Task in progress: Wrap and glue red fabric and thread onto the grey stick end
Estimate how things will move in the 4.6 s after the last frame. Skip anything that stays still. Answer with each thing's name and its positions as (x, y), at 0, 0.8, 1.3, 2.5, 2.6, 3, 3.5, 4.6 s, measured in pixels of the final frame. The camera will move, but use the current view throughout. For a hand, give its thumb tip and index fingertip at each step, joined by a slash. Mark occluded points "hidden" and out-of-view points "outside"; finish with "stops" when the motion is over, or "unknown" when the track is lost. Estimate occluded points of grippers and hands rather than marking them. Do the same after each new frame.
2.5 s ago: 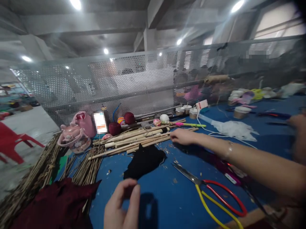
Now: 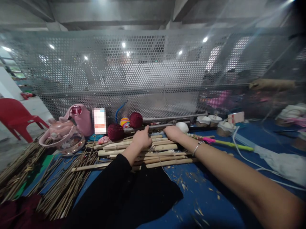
short pale grey stick: hidden (169, 117) (185, 131) outside outside outside hidden hidden
left hand: (149, 138)/(148, 126) (150, 135)/(148, 128) (184, 150)/(179, 165) unknown
right hand: (168, 133)/(165, 133) (169, 112)/(170, 115) (183, 124)/(186, 129) outside outside outside unknown

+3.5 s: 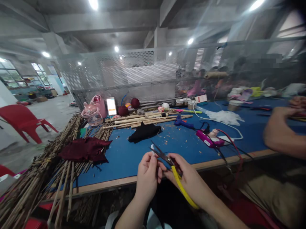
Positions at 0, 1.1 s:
short pale grey stick: (153, 152) (167, 161)
scissors with red and yellow handles: (173, 165) (176, 173)
left hand: (155, 153)/(159, 158) (172, 167)/(175, 178)
right hand: (166, 171)/(166, 157) (167, 191)/(164, 163)

